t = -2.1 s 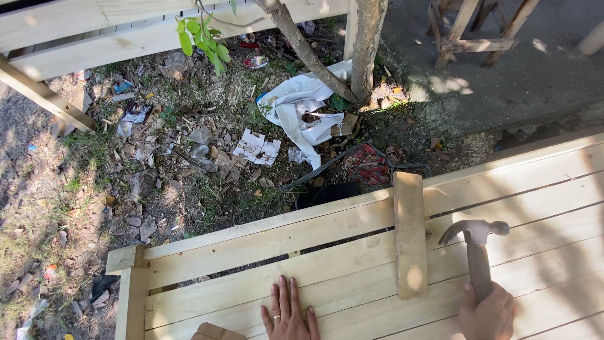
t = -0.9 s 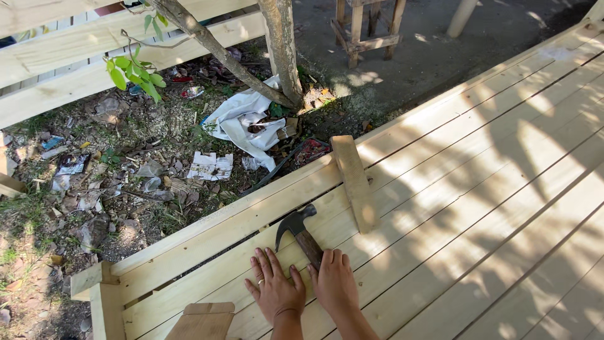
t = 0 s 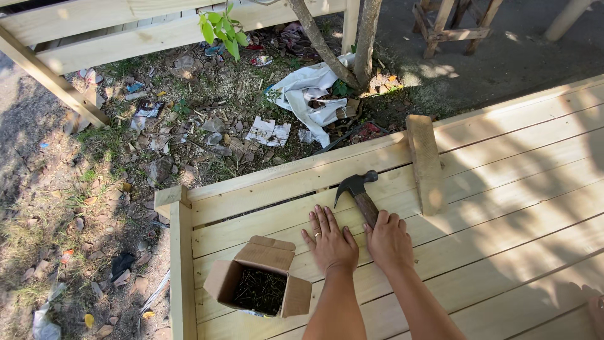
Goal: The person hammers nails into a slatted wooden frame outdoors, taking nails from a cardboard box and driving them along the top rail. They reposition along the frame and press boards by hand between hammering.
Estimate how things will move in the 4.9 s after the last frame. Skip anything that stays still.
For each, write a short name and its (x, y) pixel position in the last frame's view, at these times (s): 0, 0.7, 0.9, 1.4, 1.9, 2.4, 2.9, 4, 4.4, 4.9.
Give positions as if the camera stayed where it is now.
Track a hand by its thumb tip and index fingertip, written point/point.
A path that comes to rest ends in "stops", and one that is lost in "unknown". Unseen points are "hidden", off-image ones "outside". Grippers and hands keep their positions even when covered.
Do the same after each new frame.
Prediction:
open cardboard box of nails: (258, 283) (258, 283) (258, 283) (272, 259) (268, 261) (268, 260) (267, 261) (264, 266) stops
left hand: (344, 229)/(323, 207) (340, 227)/(323, 207) (337, 224)/(324, 204) (250, 247)/(251, 242) (261, 232)/(261, 236) (267, 234)/(267, 230) (270, 237)/(271, 233) (260, 244)/(261, 243) (259, 247)/(260, 244) (254, 240)/(257, 237)
right hand: (365, 226)/(382, 220) (363, 221)/(380, 212) (362, 221)/(379, 213) (319, 204)/(334, 180) (256, 222)/(253, 223) (257, 220)/(255, 223) (267, 220)/(261, 217) (266, 222)/(265, 219) (266, 223)/(265, 221) (280, 222)/(276, 222)

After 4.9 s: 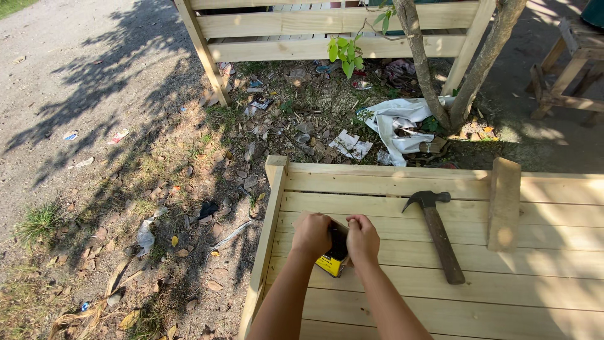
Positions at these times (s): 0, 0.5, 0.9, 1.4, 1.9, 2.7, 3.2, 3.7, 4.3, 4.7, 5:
claw hammer with wooden handle: (438, 233) (438, 233) (438, 233) (438, 233) (432, 228) (446, 231) (463, 237) stops
open cardboard box of nails: (335, 247) (319, 248) (302, 239) stops
small metal nail: hidden (317, 211) (377, 220) (406, 239) (369, 228) (389, 208) hidden hidden (392, 217) stops
left hand: (327, 229)/(329, 228) (315, 213)/(311, 211) (372, 224)/(369, 224) (406, 241)/(400, 222) (375, 225)/(373, 227) (386, 207)/(382, 210) (378, 197)/(376, 195) (380, 200)/(376, 199) (393, 215)/(390, 218) stops
right hand: (353, 223)/(349, 222) (347, 257)/(342, 251) (387, 224)/(374, 225) (408, 234)/(404, 234) (414, 249)/(438, 230) (437, 248)/(458, 241) (400, 236)/(413, 220) (401, 240)/(415, 222) (397, 239)/(412, 221) stops

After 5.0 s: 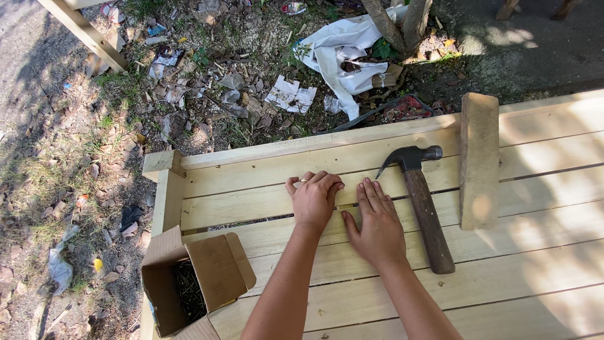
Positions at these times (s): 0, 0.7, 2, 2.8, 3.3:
claw hammer with wooden handle: (423, 205) (421, 194) (393, 207) (382, 210) (366, 227)
left hand: (340, 183)/(337, 186) (346, 188)/(342, 190) (324, 187)/(328, 164) (321, 182)/(322, 161) (311, 201)/(317, 184)
right hand: (345, 210)/(362, 184) (404, 204)/(433, 186) (386, 216)/(396, 216) (379, 212)/(388, 218) (355, 204)/(360, 220)

